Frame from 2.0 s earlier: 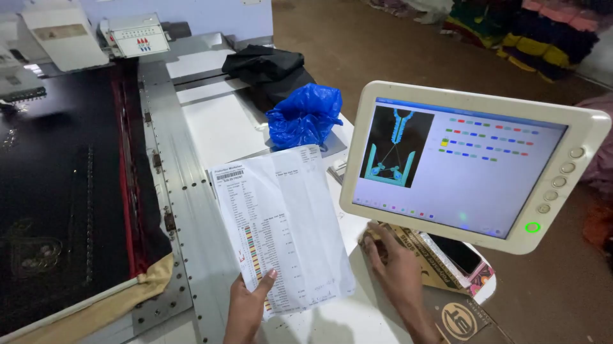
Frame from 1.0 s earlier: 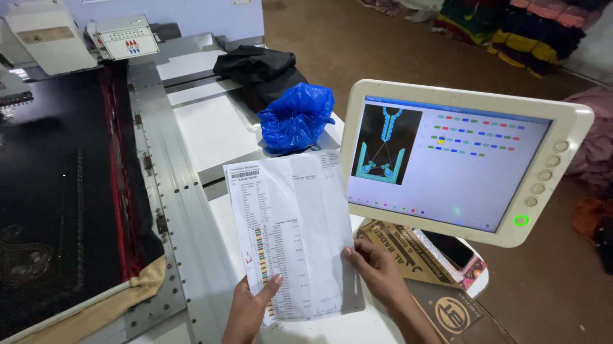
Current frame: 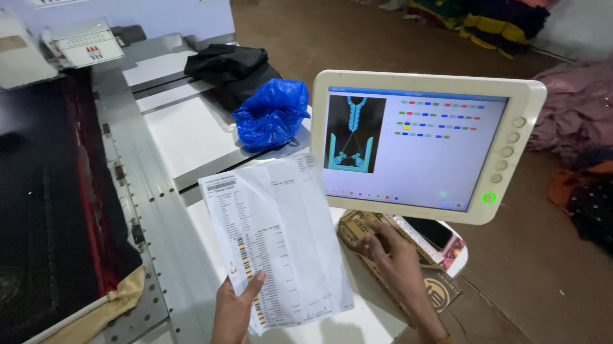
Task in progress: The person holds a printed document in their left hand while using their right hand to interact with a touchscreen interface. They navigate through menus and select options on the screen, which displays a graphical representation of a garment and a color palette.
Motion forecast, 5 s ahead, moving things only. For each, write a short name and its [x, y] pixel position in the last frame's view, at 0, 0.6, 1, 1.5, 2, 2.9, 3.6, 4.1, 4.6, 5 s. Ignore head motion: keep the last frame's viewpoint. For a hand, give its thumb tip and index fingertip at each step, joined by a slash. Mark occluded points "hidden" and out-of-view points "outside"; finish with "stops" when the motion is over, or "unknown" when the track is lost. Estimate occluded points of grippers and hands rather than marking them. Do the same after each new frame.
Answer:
white printed worksheet: [275, 240] [274, 240] [277, 243] [273, 245] [264, 244] [255, 245] [300, 244] [290, 246] [275, 242] [270, 243]
left hand: [262, 273]/[257, 263] [263, 270]/[254, 267] [262, 269]/[255, 267] [258, 274]/[256, 262] [249, 273]/[249, 264] [240, 273]/[239, 268] [283, 277]/[285, 267] [271, 275]/[268, 263] [260, 272]/[253, 265] [255, 273]/[250, 270]
right hand: [369, 239]/[365, 225] [380, 230]/[395, 199] [330, 243]/[317, 236] [322, 246]/[318, 244] [317, 241]/[313, 242] [315, 225]/[313, 214] [342, 240]/[339, 240] [333, 247]/[333, 249] [329, 248]/[328, 243] [323, 247]/[323, 240]

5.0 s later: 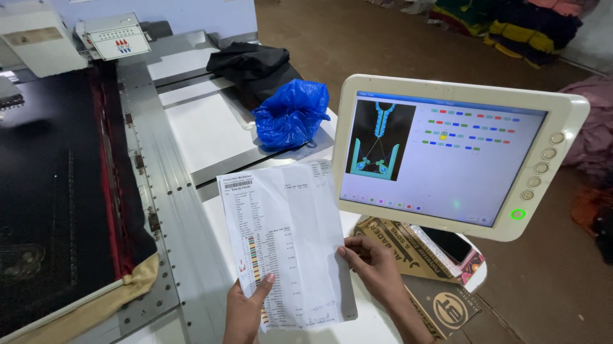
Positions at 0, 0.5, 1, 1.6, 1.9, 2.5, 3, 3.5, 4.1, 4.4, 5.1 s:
white printed worksheet: [287, 244] [290, 243] [274, 241] [273, 240] [274, 240] [282, 241] [298, 235] [304, 232] [284, 232] [285, 229] [294, 232]
left hand: [271, 274]/[265, 269] [273, 274]/[268, 269] [263, 273]/[260, 267] [262, 274]/[260, 268] [264, 273]/[260, 268] [269, 273]/[264, 267] [284, 275]/[275, 271] [294, 277]/[287, 272] [281, 275]/[275, 267] [283, 276]/[275, 268] [287, 278]/[280, 266]
right hand: [341, 252]/[341, 245] [344, 251]/[342, 245] [348, 239]/[347, 225] [352, 233]/[361, 203] [362, 232]/[371, 203] [339, 244]/[334, 237] [347, 253]/[343, 256] [358, 250]/[353, 247] [389, 245]/[398, 218] [409, 238]/[423, 211] [357, 249]/[346, 239]

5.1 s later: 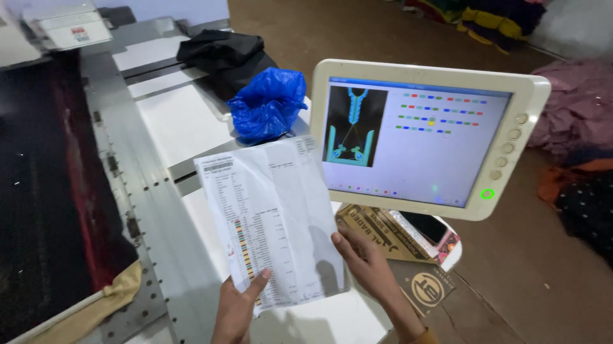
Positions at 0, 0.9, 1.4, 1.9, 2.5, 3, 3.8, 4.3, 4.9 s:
white printed worksheet: [272, 224] [277, 240] [259, 237] [245, 237] [249, 238] [266, 239] [294, 227] [267, 221] [267, 221]
left hand: [267, 271]/[260, 259] [261, 273]/[260, 256] [249, 271]/[246, 261] [238, 270]/[236, 265] [238, 270]/[236, 263] [252, 271]/[249, 262] [285, 276]/[282, 261] [264, 272]/[256, 264] [264, 272]/[255, 265]
right hand: [335, 237]/[325, 228] [323, 253]/[319, 251] [322, 244]/[323, 234] [328, 230]/[327, 194] [323, 220]/[324, 185] [317, 241]/[312, 243] [343, 237]/[338, 241] [387, 218]/[393, 197] [379, 224]/[380, 205]

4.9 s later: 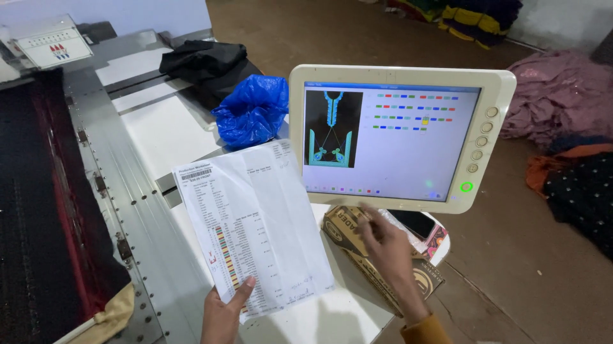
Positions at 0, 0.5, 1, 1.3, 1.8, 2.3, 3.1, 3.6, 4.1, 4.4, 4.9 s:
white printed worksheet: [253, 227] [259, 231] [260, 238] [256, 238] [242, 241] [233, 240] [232, 242] [262, 244] [269, 241] [248, 231] [250, 231]
left hand: [252, 279]/[244, 272] [254, 278]/[245, 270] [252, 278]/[249, 269] [247, 279]/[242, 269] [237, 279]/[233, 270] [229, 279]/[228, 273] [225, 278]/[221, 271] [249, 278]/[245, 270] [259, 286]/[256, 271] [242, 280]/[237, 268] [248, 278]/[241, 269]
right hand: [364, 223]/[364, 204] [313, 240]/[309, 239] [313, 242]/[308, 244] [306, 246]/[301, 244] [304, 242]/[305, 233] [312, 228]/[311, 204] [307, 224]/[299, 215] [306, 251]/[303, 247] [312, 250]/[308, 242] [341, 237]/[343, 218] [367, 222]/[386, 194]

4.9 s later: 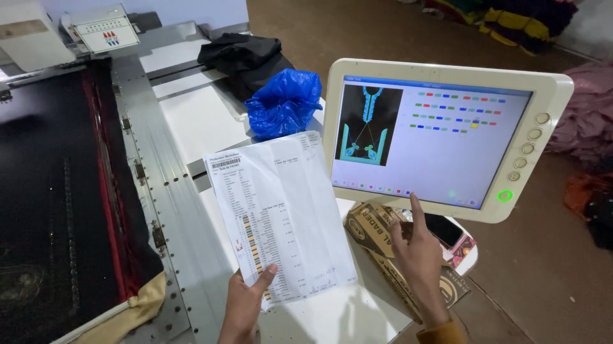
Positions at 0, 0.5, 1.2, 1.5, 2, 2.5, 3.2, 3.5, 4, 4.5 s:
white printed worksheet: [280, 218] [279, 220] [258, 231] [266, 237] [279, 245] [293, 241] [299, 264] [266, 313] stops
left hand: [274, 264]/[266, 255] [276, 264]/[271, 252] [261, 269]/[259, 256] [267, 271]/[265, 258] [275, 276]/[274, 260] [279, 275]/[277, 262] [276, 305]/[264, 290] [230, 338]/[208, 330] outside outside
right hand: [394, 222]/[417, 195] [361, 230]/[349, 232] [320, 245]/[318, 233] [325, 248]/[324, 238] [333, 253]/[331, 243] [344, 251]/[341, 247] [333, 255]/[336, 234] [282, 285]/[275, 263] outside outside

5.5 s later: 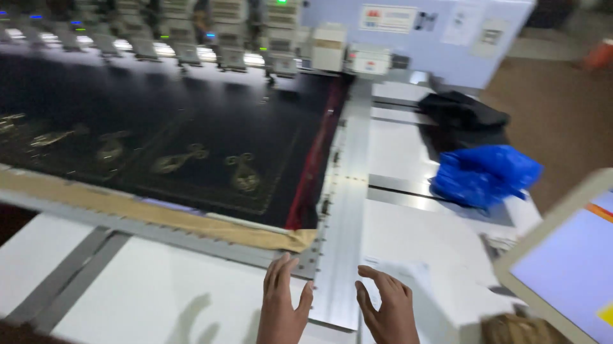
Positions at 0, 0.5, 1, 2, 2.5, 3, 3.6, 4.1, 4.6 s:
white printed worksheet: [405, 301] [405, 301] [406, 311] [401, 310] [430, 284] [489, 274] [539, 263] [537, 272] [503, 257]
left hand: [308, 283]/[297, 260] [353, 294]/[343, 288] [365, 308]/[351, 295] [373, 319]/[367, 308] [388, 273]/[355, 270] [418, 263]/[421, 259] [429, 249]/[430, 247] [437, 256]/[440, 256] [416, 251]/[419, 257]
right hand: [360, 287]/[358, 272] [418, 315]/[420, 303] [411, 343]/[430, 324] outside/[425, 341] [453, 317]/[448, 315] outside outside [513, 319]/[498, 305] [485, 295]/[477, 294]

